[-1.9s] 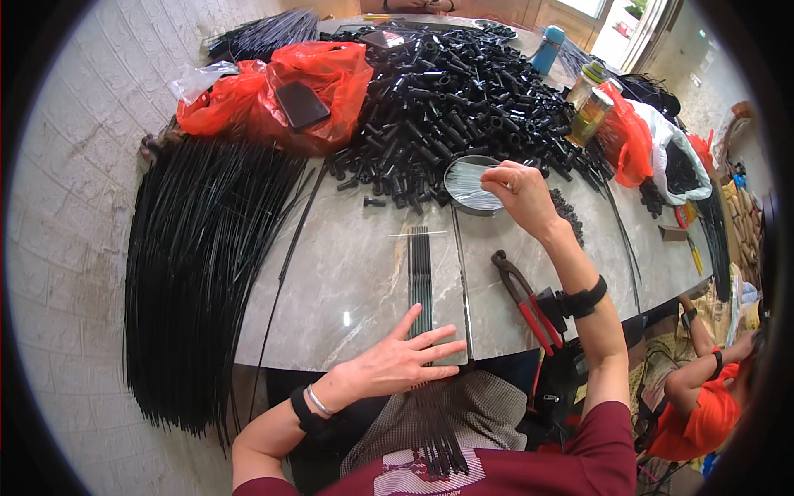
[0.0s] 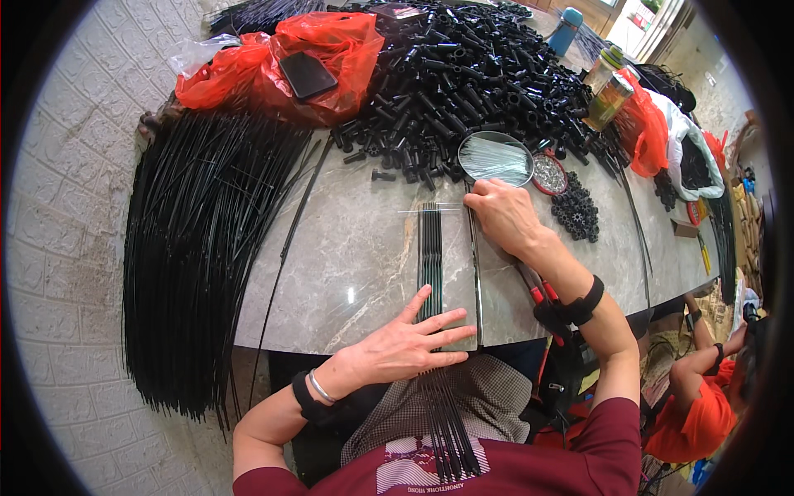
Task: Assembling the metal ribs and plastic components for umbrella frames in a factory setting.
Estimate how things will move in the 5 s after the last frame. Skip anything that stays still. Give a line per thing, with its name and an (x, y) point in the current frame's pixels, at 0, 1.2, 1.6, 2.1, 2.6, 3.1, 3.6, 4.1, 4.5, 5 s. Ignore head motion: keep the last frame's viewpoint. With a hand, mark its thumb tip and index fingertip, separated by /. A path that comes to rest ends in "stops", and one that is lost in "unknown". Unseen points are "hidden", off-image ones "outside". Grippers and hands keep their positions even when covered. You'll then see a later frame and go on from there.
thin silver wire: (457, 203) (432, 204) (434, 203) (439, 204) stops
right hand: (478, 207)/(474, 206) (458, 208)/(452, 202) (458, 204)/(455, 201) (461, 205)/(459, 201) stops

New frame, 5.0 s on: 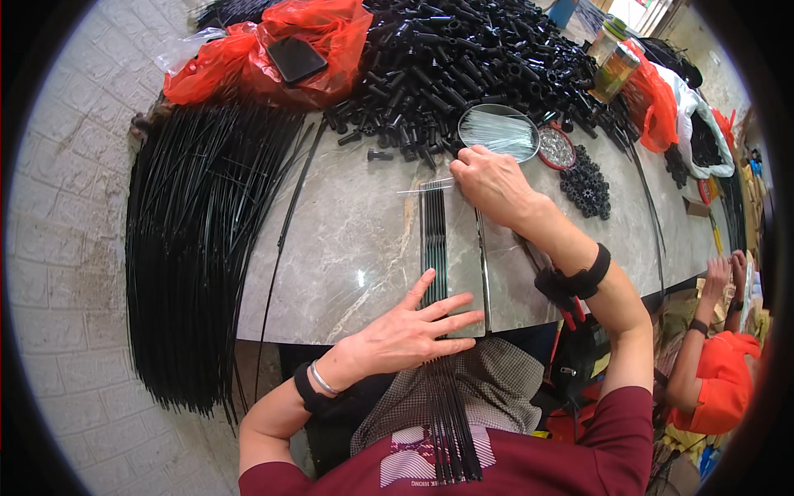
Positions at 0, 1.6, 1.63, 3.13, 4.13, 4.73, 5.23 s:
thin silver wire: (444, 180) (417, 185) (418, 185) hidden (425, 185) (439, 183) (435, 188)
left hand: (435, 349)/(473, 343) (426, 357)/(460, 346) (426, 358)/(460, 346) (428, 363)/(457, 354) (428, 361)/(457, 354) (430, 344)/(471, 342) (446, 335)/(483, 329)
right hand: (464, 180)/(464, 175) (448, 192)/(444, 188) (448, 191)/(444, 188) (446, 194)/(443, 191) (455, 192)/(453, 190) (464, 181)/(459, 177) (496, 334)/(485, 292)

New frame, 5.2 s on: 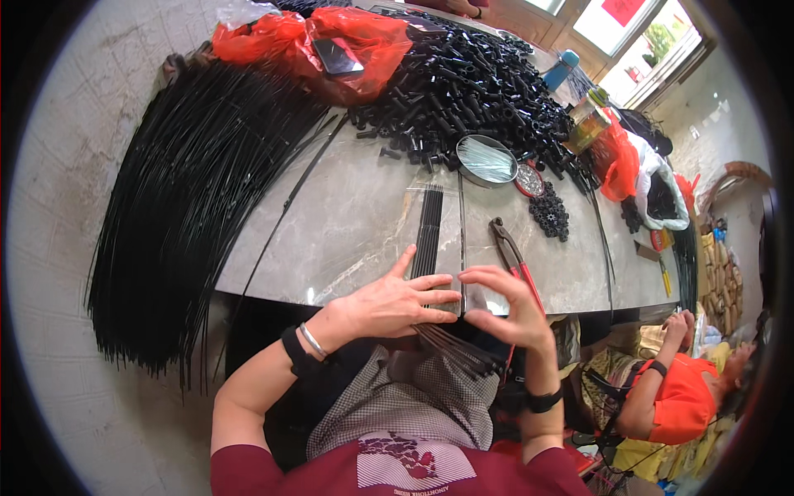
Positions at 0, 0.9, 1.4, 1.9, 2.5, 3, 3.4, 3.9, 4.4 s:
single black umbrella rib: hidden hidden hidden hidden hidden (358, 298) (357, 294) (288, 310) (184, 343)
left hand: (419, 324)/(455, 319) (414, 318)/(447, 299) (388, 333)/(412, 298) (389, 326)/(401, 313) (391, 318)/(395, 310) (369, 306)/(362, 301) (367, 289)/(361, 286) (299, 301)/(287, 297) (180, 312)/(167, 309)
right hand: (472, 315)/(466, 276) (425, 338)/(435, 279) (411, 347)/(419, 288) (409, 325)/(410, 302) (411, 321)/(413, 308) (407, 323)/(409, 310) (407, 322)/(407, 307) (410, 320)/(413, 303) (410, 321)/(413, 296)

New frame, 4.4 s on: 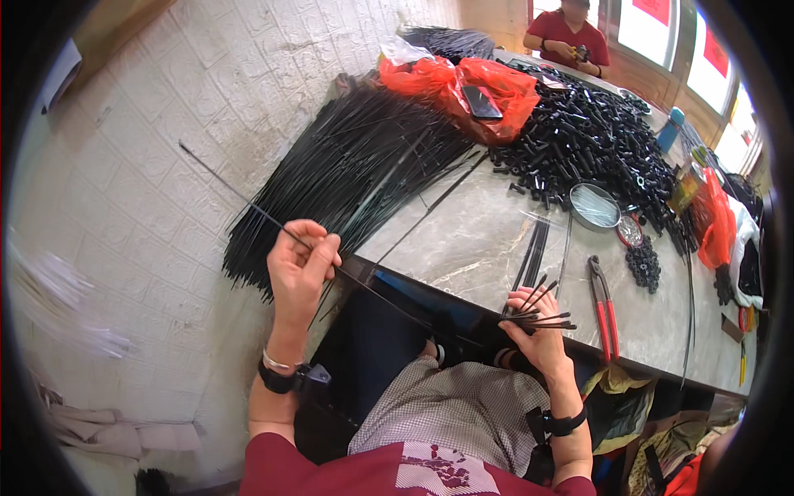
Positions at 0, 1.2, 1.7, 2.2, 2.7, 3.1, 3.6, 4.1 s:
single black umbrella rib: (325, 260) (336, 148) (391, 45) (503, 136) (696, 207) (756, 257) (725, 269) hidden
left hand: (333, 239)/(324, 234) (348, 117)/(340, 108) (408, 21)/(399, 18) (492, 85)/(485, 87) (481, 226)/(493, 204) (439, 267)/(444, 253) (436, 269)/(440, 257) (448, 272)/(454, 259)
right hand: (502, 327)/(511, 305) (504, 331)/(515, 305) (515, 352)/(517, 305) (576, 277)/(597, 249) (685, 308)/(685, 284) unknown

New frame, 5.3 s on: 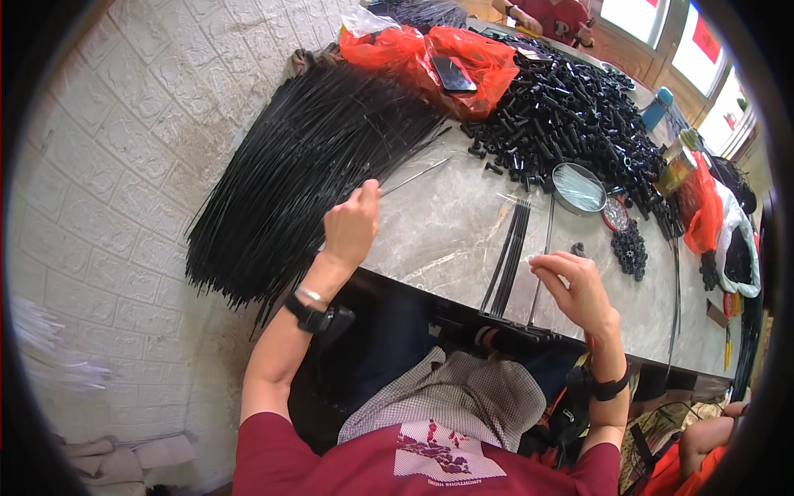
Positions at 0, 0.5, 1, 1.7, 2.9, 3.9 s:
bundle of black umbrella ribs: (500, 288) (500, 288) (500, 288) (502, 300) (498, 303) (493, 305)
single black umbrella rib: (372, 198) (397, 198) (439, 259) (472, 298) (480, 290) (479, 296)
left hand: (377, 195)/(370, 194) (404, 189)/(398, 185) (436, 253)/(432, 252) (469, 311)/(484, 301) (483, 333)/(510, 336) (475, 334)/(511, 338)
right hand: (540, 273)/(535, 264) (538, 274)/(534, 265) (516, 336)/(517, 271) (499, 345)/(504, 288) (501, 273)/(487, 242) (542, 217)/(543, 215)

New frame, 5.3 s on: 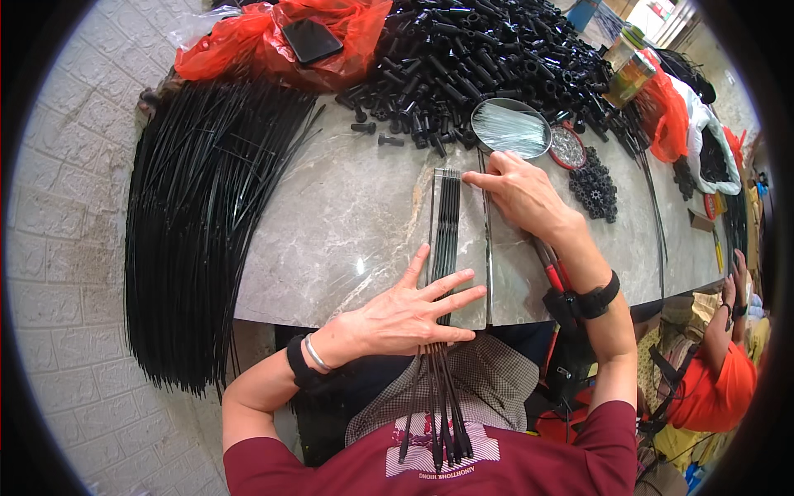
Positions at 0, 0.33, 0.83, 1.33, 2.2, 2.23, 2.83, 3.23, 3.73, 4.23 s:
right hand: (490, 186)/(469, 178) (497, 186)/(471, 178) (501, 185)/(472, 177) (495, 183)/(487, 176) (489, 180)/(484, 177) (488, 180)/(483, 176) (483, 177)/(478, 173) (480, 178)/(478, 172) (509, 181)/(510, 178) (502, 179)/(504, 176)

